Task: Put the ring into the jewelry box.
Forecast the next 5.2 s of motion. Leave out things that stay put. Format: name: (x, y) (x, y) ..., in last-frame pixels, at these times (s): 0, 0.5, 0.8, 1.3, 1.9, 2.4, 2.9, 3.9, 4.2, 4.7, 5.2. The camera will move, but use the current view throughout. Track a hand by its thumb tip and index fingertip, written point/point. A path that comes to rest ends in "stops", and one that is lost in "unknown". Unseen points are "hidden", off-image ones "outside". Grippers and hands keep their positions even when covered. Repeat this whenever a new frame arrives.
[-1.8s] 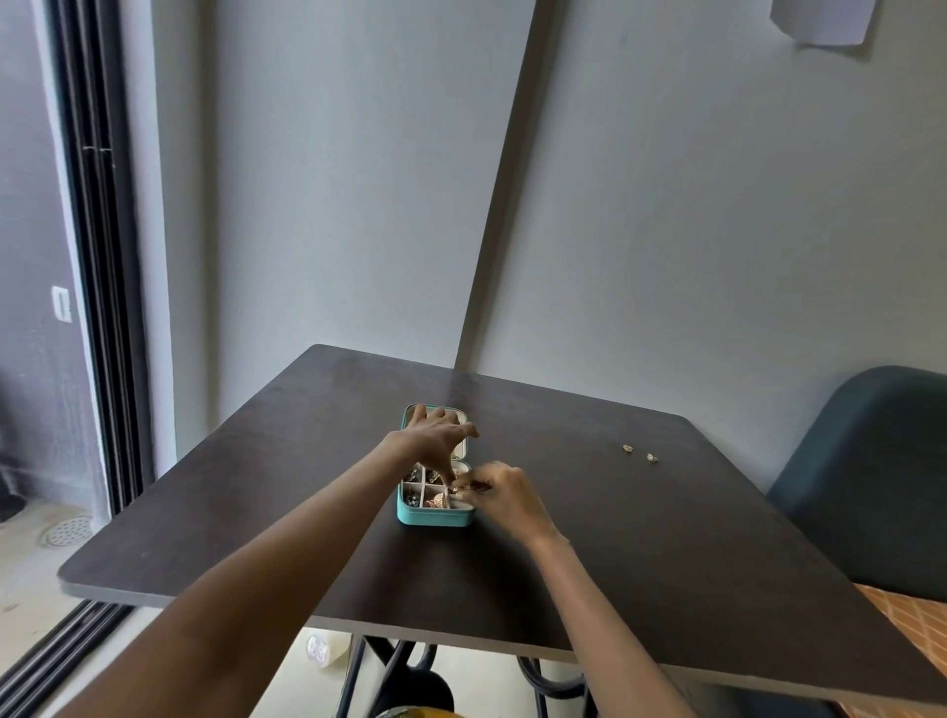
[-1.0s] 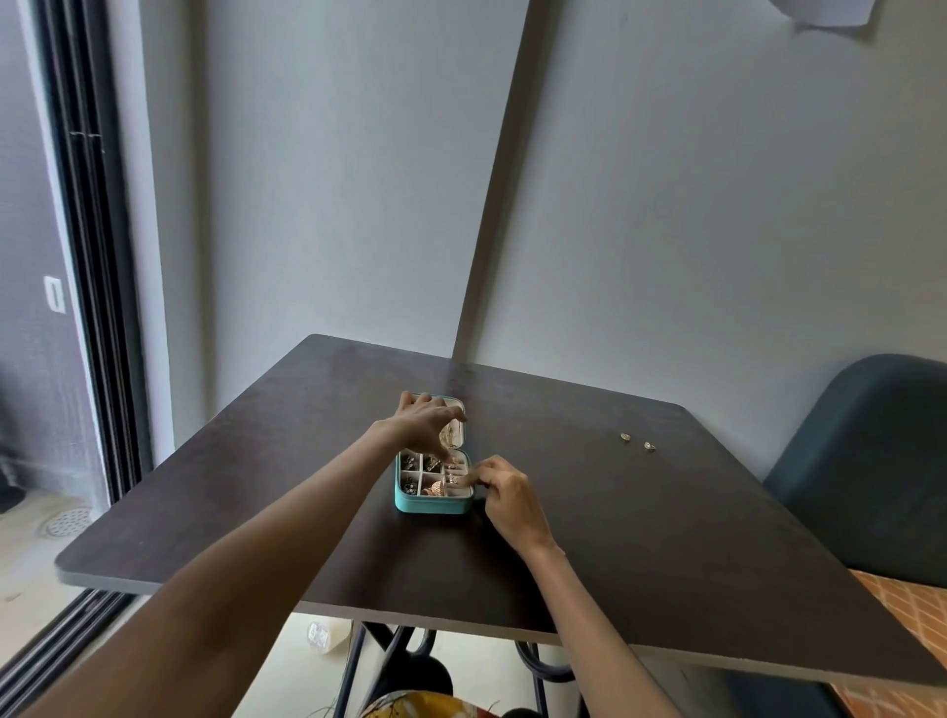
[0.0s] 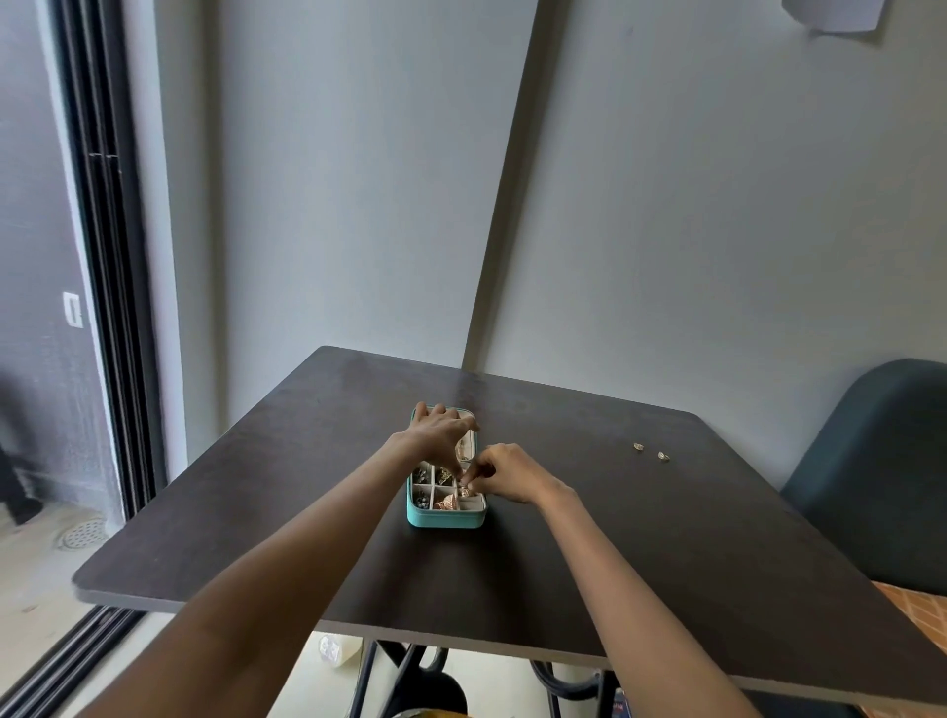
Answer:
small gold ring: (638, 447) (638, 447) (638, 447) (638, 447) (635, 446) (612, 435) (541, 434) (466, 491) stops
left hand: (465, 476)/(477, 421) (462, 473)/(479, 423) (478, 458)/(491, 420) (617, 467)/(612, 456) (603, 444)/(614, 439) (608, 436)/(607, 436) (540, 437)/(531, 449) (465, 494)/(480, 446) (465, 498)/(483, 439) stops
right hand: (473, 485)/(466, 483) (473, 484)/(470, 483) (483, 466)/(481, 468) (623, 471)/(619, 465) (645, 449)/(641, 451) (615, 433)/(607, 436) (539, 437)/(541, 433) (470, 501)/(467, 490) stops

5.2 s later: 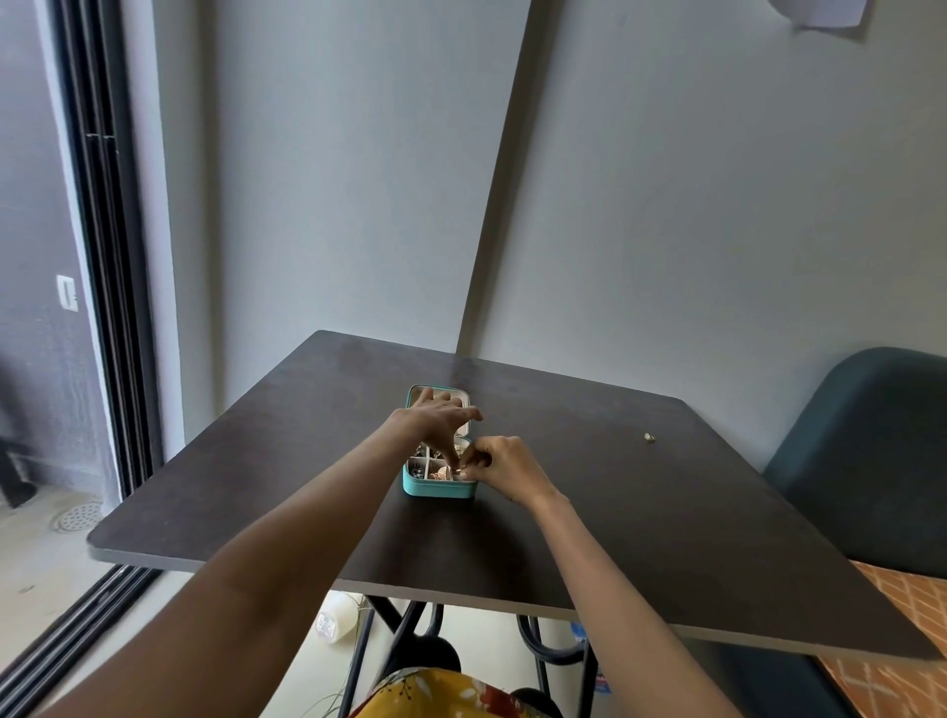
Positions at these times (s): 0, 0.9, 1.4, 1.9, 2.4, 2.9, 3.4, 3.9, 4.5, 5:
small gold ring: (650, 438) (650, 438) (650, 438) (650, 438) (646, 439) (628, 424) (574, 429) (493, 442) (468, 466) (461, 474)
left hand: (459, 467)/(482, 413) (461, 466)/(481, 413) (507, 430)/(519, 414) (635, 442)/(630, 429) (624, 432)/(632, 422) (623, 425)/(622, 423) (576, 431)/(568, 441) (491, 449)/(491, 454) (465, 472)/(479, 441) (465, 471)/(485, 433)
right hand: (462, 476)/(463, 465) (483, 455)/(471, 463) (547, 448)/(524, 439) (650, 454)/(644, 443) (650, 434)/(652, 440) (632, 426)/(626, 427) (580, 435)/(577, 426) (499, 451)/(498, 439) (472, 475)/(469, 462) (469, 478)/(461, 466)

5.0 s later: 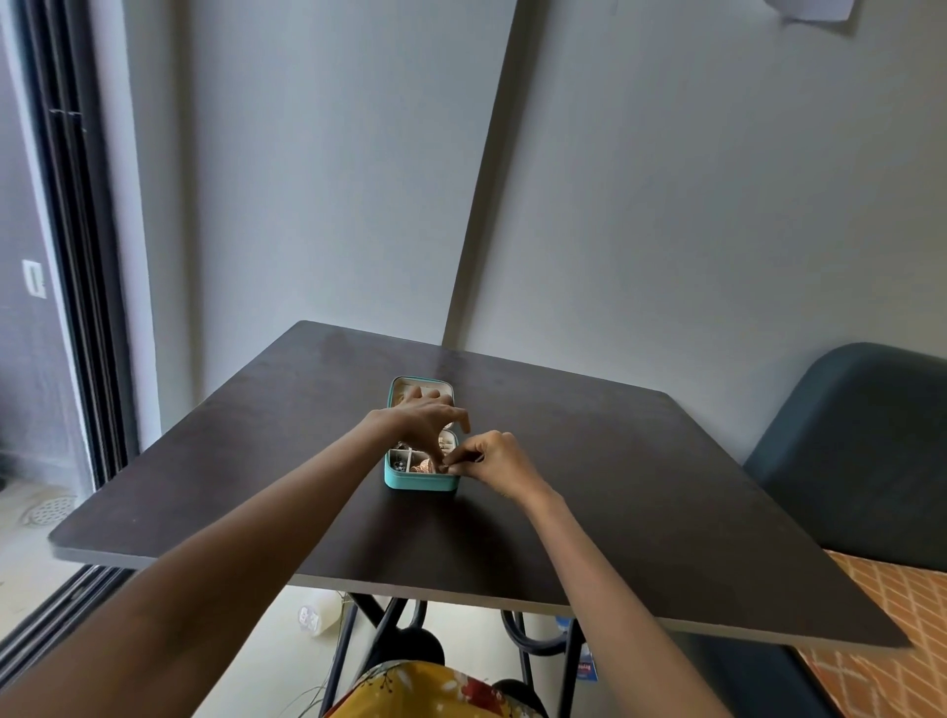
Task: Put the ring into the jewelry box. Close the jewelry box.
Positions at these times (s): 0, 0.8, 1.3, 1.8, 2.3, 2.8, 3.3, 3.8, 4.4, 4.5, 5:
teal jewelry box: (420, 453) (420, 453) (420, 453) (420, 453) (420, 453) (426, 443) (496, 434) (504, 436) (507, 444) (506, 444) (500, 433)
left hand: (448, 464)/(469, 426) (447, 462)/(464, 427) (445, 460)/(462, 427) (425, 431)/(424, 424) (422, 434)/(430, 429) (398, 418)/(407, 413) (467, 411)/(467, 392) (469, 417)/(475, 398) (472, 442)/(480, 412) (480, 455)/(480, 412) (469, 449)/(482, 415)
right hand: (452, 472)/(445, 460) (465, 462)/(450, 466) (482, 462)/(454, 469) (443, 444)/(441, 442) (466, 439)/(457, 432) (461, 431)/(447, 419) (519, 421)/(517, 401) (524, 421)/(528, 412) (546, 437)/(532, 427) (543, 431)/(531, 426) (532, 430)/(530, 432)

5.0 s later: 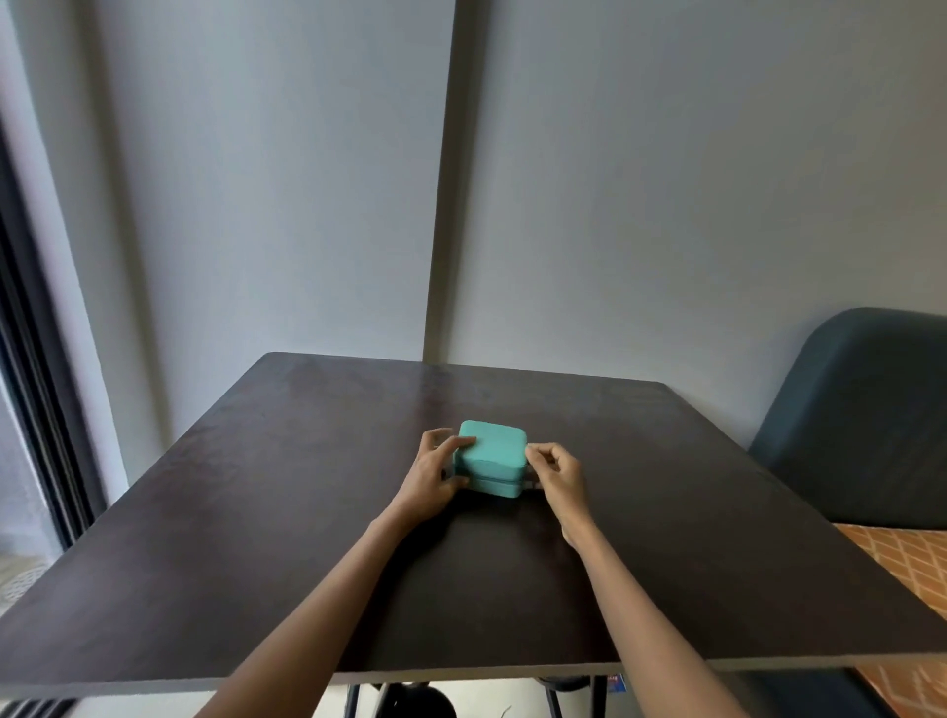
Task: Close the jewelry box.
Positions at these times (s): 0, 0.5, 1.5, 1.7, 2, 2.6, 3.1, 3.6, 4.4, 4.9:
teal jewelry box: (491, 457) (495, 449) (499, 437) (503, 432) (508, 436) (507, 431) (506, 430) (507, 428) (518, 428) (522, 435)
left hand: (459, 480)/(470, 439) (489, 448)/(475, 438) (469, 448)/(454, 413) (483, 444)/(468, 417) (483, 443)/(472, 436) (474, 441)/(475, 438) (473, 447)/(469, 453) (505, 456)/(504, 465) (511, 443)/(497, 441) (501, 445)/(520, 424)
right hand: (527, 450)/(524, 453) (536, 462)/(516, 438) (528, 460)/(520, 425) (544, 444)/(527, 419) (519, 444)/(528, 419) (514, 450)/(522, 421) (510, 447)/(522, 419) (512, 449)/(523, 419) (515, 454)/(524, 457) (560, 455)/(561, 437)

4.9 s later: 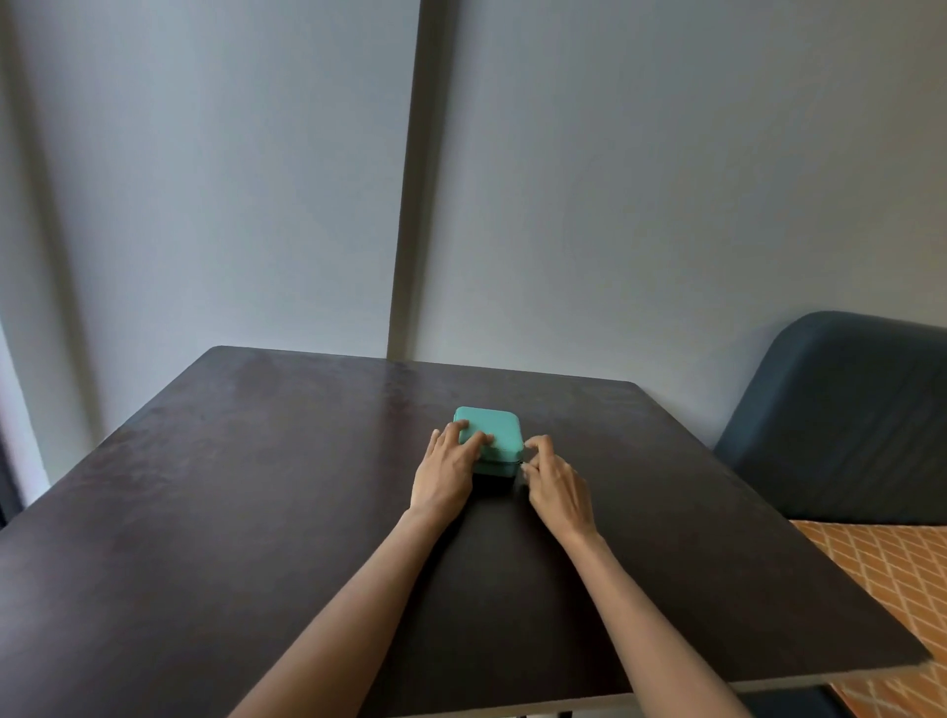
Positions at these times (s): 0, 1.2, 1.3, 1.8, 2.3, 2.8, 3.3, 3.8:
teal jewelry box: (488, 441) (469, 421) (471, 421) (472, 420) (473, 426) (435, 402) (387, 363) (381, 351)
left hand: (466, 452)/(487, 429) (468, 427)/(467, 421) (486, 431)/(475, 421) (488, 441)/(476, 429) (472, 411)/(464, 394) (426, 408)/(408, 382) (374, 373)/(365, 353) (387, 369)/(374, 350)
right hand: (528, 462)/(530, 443) (492, 451)/(495, 457) (493, 453)/(495, 459) (516, 422)/(518, 425) (514, 412)/(512, 416) (455, 405)/(463, 395) (404, 371)/(409, 352) (399, 372)/(403, 353)

